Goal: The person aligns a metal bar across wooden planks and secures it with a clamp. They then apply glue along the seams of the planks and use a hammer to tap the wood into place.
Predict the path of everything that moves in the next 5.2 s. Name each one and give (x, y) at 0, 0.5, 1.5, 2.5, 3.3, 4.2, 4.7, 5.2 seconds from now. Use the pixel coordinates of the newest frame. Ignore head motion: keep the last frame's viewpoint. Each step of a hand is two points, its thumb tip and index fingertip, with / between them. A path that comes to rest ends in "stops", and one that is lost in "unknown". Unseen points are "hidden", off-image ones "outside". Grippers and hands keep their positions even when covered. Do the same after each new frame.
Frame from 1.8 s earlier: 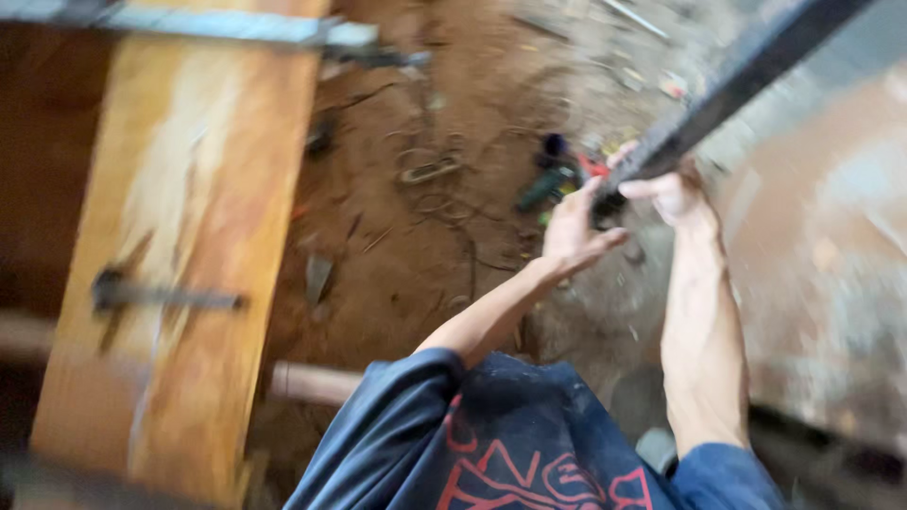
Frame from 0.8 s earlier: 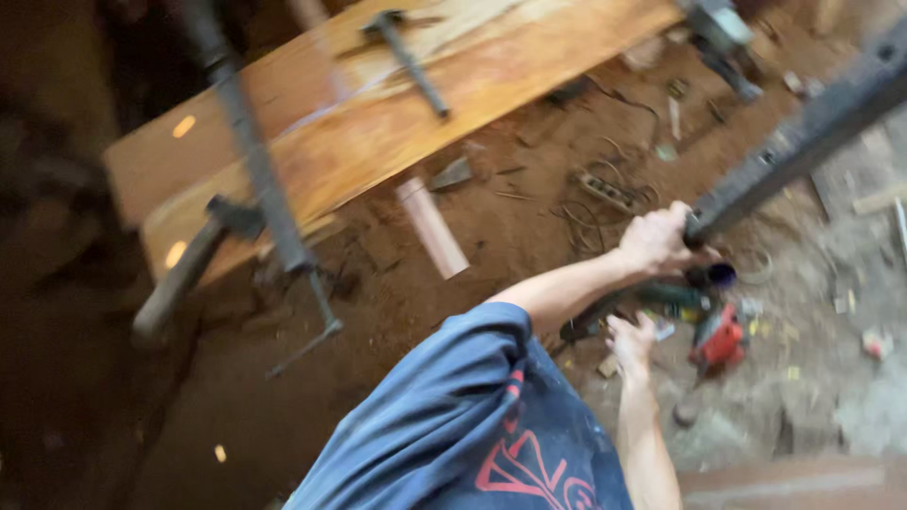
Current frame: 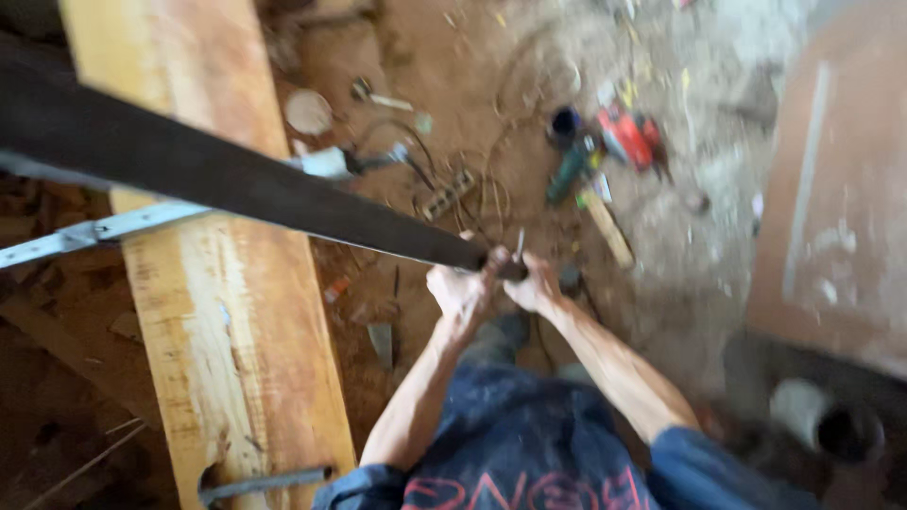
long dark steel bar clamp: (255, 184) outside (227, 33) (134, 215) (301, 208) (291, 228) (286, 230) (308, 201)
left hand: (504, 250)/(483, 249) (517, 192)/(487, 145) (369, 82)/(367, 105) (311, 191)/(330, 203) (424, 213)/(414, 226) (348, 207)/(361, 225) (344, 218)/(350, 235) (323, 202)/(325, 214)
right hand: (504, 275)/(512, 266) (491, 171)/(496, 152) (500, 229)/(510, 189) (457, 261)/(449, 227) (469, 236)/(462, 214) (450, 242)/(453, 232) (505, 240)/(497, 229) (506, 222)/(496, 209)

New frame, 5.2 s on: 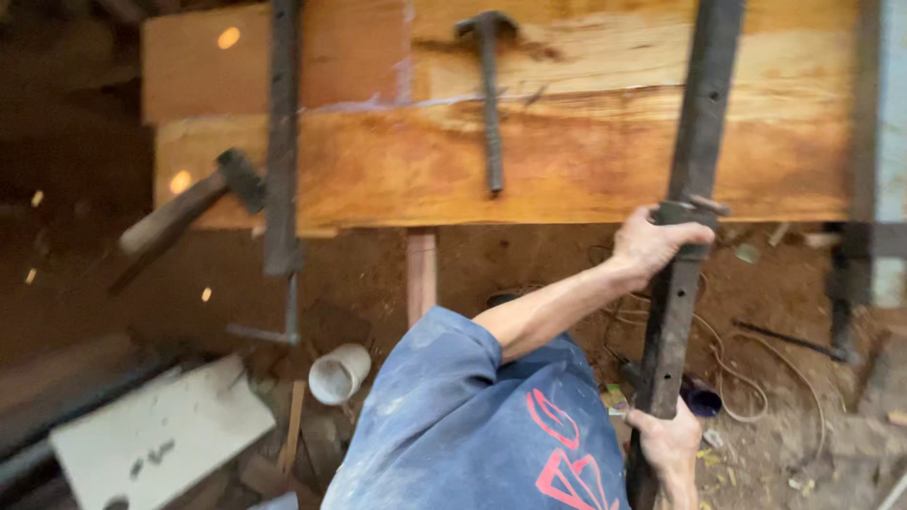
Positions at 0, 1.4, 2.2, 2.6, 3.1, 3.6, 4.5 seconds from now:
long dark steel bar clamp: (690, 198) outside outside outside outside outside outside
left hand: (705, 233)/(667, 213) outside outside outside outside outside outside
right hand: (631, 413)/(642, 398) outside outside outside outside outside outside

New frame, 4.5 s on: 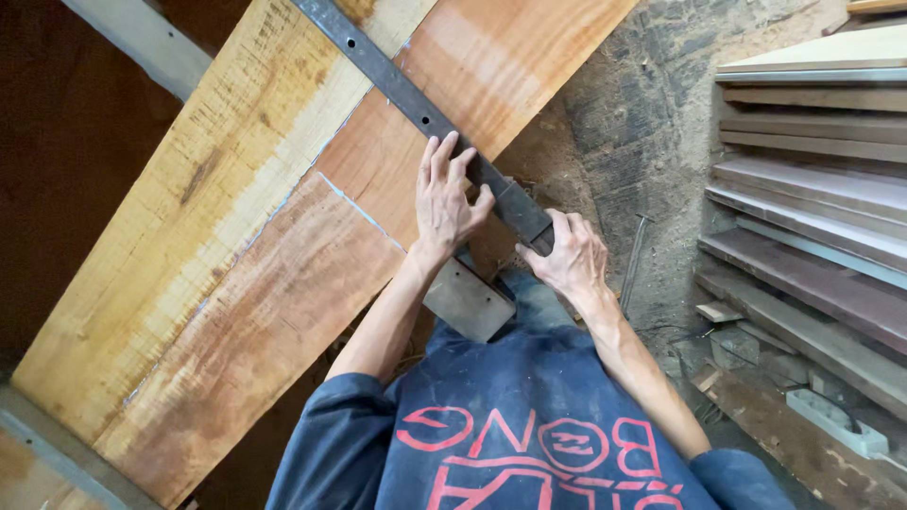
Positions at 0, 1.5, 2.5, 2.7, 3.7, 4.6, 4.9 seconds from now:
long dark steel bar clamp: (418, 111) (477, 118) (475, 114) (475, 114) (475, 114) (475, 114) hidden
left hand: (485, 190)/(472, 153) (441, 232)/(429, 219) (457, 275)/(465, 293) (459, 275)/(467, 296) (453, 468)/(465, 478) outside outside
right hand: (522, 249)/(549, 211) (524, 254)/(550, 209) (579, 218)/(593, 199) (574, 225)/(584, 207) (474, 367)/(469, 358) outside outside

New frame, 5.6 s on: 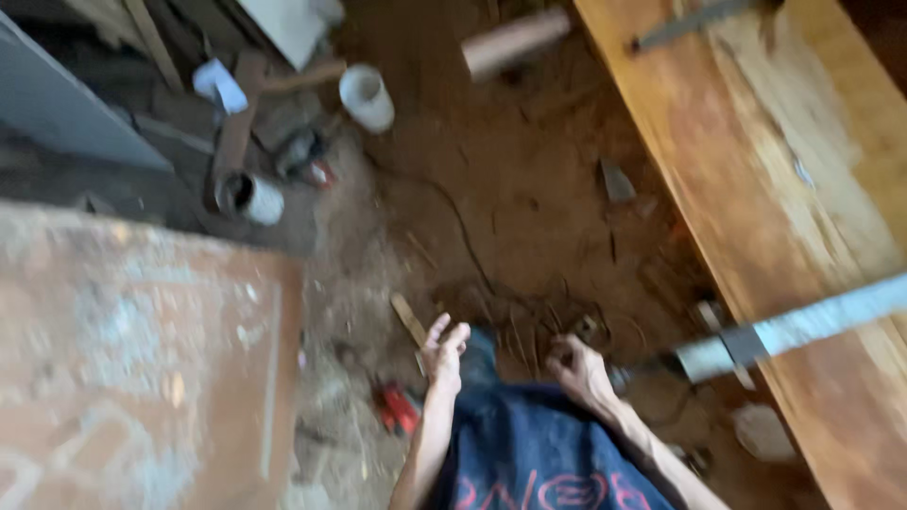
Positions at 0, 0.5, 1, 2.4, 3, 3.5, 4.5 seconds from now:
left hand: (460, 323)/(445, 312) (369, 200)/(366, 200) (378, 84)/(370, 82) outside outside outside outside
right hand: (547, 359)/(549, 336) (460, 152)/(465, 137) outside outside outside outside outside

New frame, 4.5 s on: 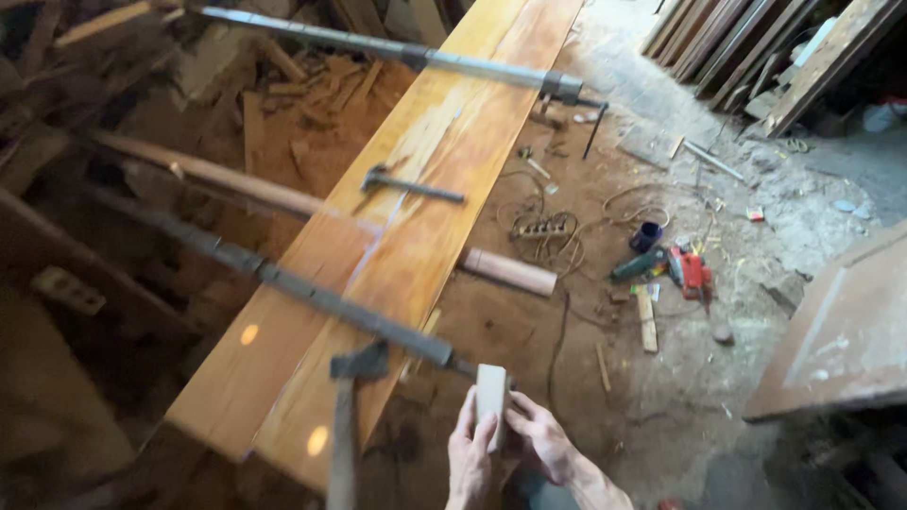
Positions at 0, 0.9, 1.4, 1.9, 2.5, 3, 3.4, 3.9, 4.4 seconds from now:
small pale wooden wedge block: (490, 399) (748, 247) (700, 115) (667, 35) outside outside outside outside outside
left hand: (493, 421)/(475, 393) (731, 261)/(725, 252) (692, 129)/(681, 128) (661, 50)/(649, 54) outside outside outside outside outside
right hand: (508, 414)/(493, 401) (740, 277)/(728, 270) (714, 150)/(708, 150) (661, 82)/(656, 85) outside outside outside outside outside

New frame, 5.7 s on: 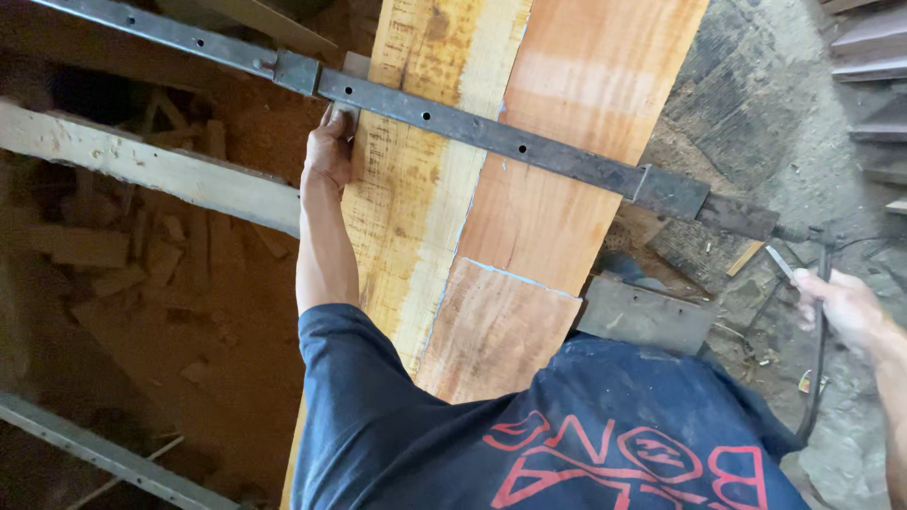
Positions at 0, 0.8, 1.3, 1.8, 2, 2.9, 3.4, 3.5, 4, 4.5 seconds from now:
long dark steel bar clamp: (468, 127) (462, 134) (433, 135) (439, 132) (451, 117) (481, 112) (462, 132) (448, 135) (439, 117) (436, 95)
small pale wooden wedge block: (350, 82) (336, 75) (318, 93) (324, 89) (333, 94) (339, 79) (331, 71) (323, 71) (334, 57) (326, 63)
left hand: (339, 112)/(344, 97) (330, 116)/(318, 100) (315, 129)/(309, 111) (318, 120)/(312, 105) (323, 108)/(314, 93) (323, 91)/(337, 94) (312, 91)/(328, 85) (304, 90)/(323, 83) (320, 74)/(333, 79) (311, 81)/(328, 85)
right hand: (800, 275)/(796, 291) (844, 400)/(843, 387) (771, 373)/(768, 367) (851, 163)/(848, 159) (799, 166)/(793, 164) outside/(859, 180) (777, 193)/(767, 188) (757, 209)/(761, 193) (774, 315)/(758, 329) (813, 86)/(901, 53)

